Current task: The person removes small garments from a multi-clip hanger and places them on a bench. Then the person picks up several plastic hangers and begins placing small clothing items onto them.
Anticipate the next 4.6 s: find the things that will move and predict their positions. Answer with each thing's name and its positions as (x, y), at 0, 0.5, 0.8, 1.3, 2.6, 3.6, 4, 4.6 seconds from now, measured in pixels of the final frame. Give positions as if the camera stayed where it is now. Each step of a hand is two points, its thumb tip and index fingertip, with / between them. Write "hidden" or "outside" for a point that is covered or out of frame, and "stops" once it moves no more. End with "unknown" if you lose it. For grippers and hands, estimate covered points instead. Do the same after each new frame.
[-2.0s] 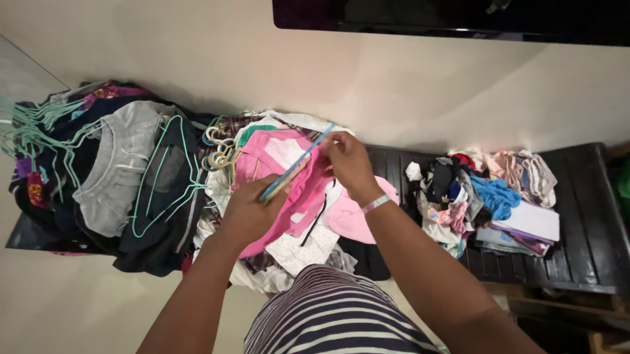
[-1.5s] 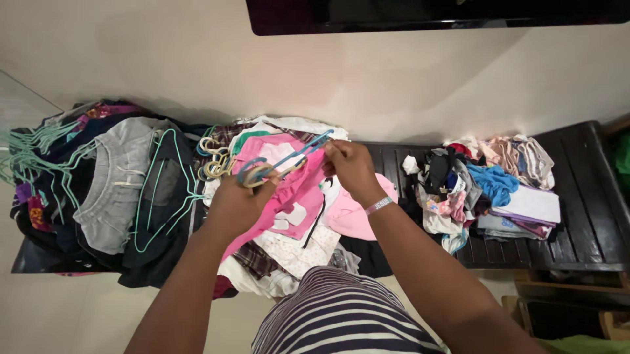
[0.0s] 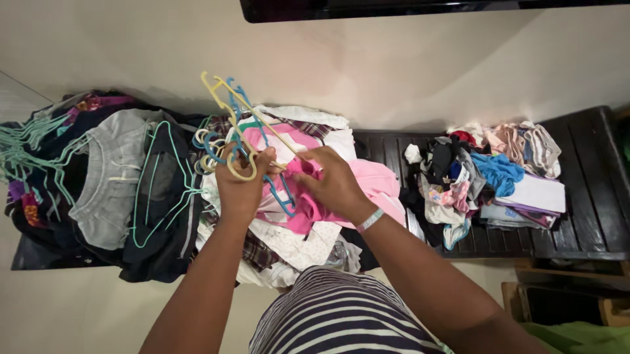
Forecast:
bunch of yellow and blue plastic hangers: (241, 140) (210, 141) (205, 172) (223, 174) (284, 150) (229, 126) (204, 131) (201, 176)
hot pink shorts: (307, 197) (339, 209) (390, 199) (383, 193) (383, 193) (383, 193) (383, 193) hidden
light pink shorts with white pockets: (285, 159) (285, 159) (285, 159) (285, 159) (283, 186) (295, 198) (318, 233) (387, 179)
left hand: (273, 152)/(262, 156) (221, 138)/(220, 140) (203, 156)/(212, 165) (231, 170)/(234, 185) (288, 177)/(287, 181) (239, 157)/(241, 152) (230, 152)/(220, 150) (211, 174)/(217, 176)
right hand: (297, 176)/(298, 162) (344, 192)/(343, 184) (361, 173)/(367, 164) (260, 177)/(257, 172) (300, 179)/(313, 133) (345, 202)/(334, 191) (336, 215)/(332, 208) (334, 198)/(338, 193)

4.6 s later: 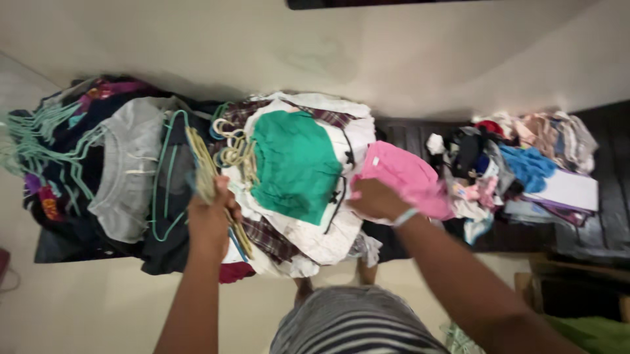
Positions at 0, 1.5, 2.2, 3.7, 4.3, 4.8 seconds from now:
bunch of yellow and blue plastic hangers: (212, 185) (289, 214) (278, 199) (202, 210) (220, 202) (236, 196)
light pink shorts with white pockets: (406, 181) (389, 208) stops
green shorts: (295, 165) (297, 258) (327, 228) (391, 214) (367, 210) (367, 210)
peach shorts: hidden (288, 193) (288, 193) (288, 193) (288, 193) (277, 162)
left hand: (222, 183)/(229, 184) (300, 230)/(301, 221) (283, 223)/(286, 216) (211, 202)/(211, 202) (238, 206)/(237, 208) (264, 202)/(254, 196)
right hand: (349, 201)/(352, 195) (314, 201)/(312, 174) (363, 199)/(351, 194) (369, 193)/(365, 179) (262, 184)/(267, 183) (272, 207)/(269, 205)

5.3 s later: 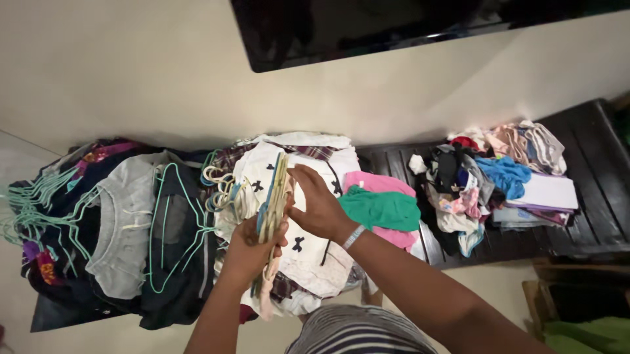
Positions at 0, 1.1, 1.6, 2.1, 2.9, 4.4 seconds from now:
bunch of yellow and blue plastic hangers: (271, 208) (194, 215) (210, 220) (217, 219) (246, 204) (246, 187)
peach shorts: (276, 241) (393, 238) (388, 211) stops
white shorts with black bows: (295, 211) (295, 211) (295, 211) (295, 211) (264, 176) (322, 215)
left hand: (285, 229)/(282, 225) (210, 211)/(204, 205) (228, 216)/(211, 206) (229, 218)/(234, 218) (266, 213)/(261, 210) (267, 201)/(261, 186)
right hand: (288, 204)/(291, 170) (369, 207)/(364, 202) (277, 239)/(267, 233) (264, 200)/(261, 201) (279, 231)/(268, 224) (334, 211)/(323, 187)

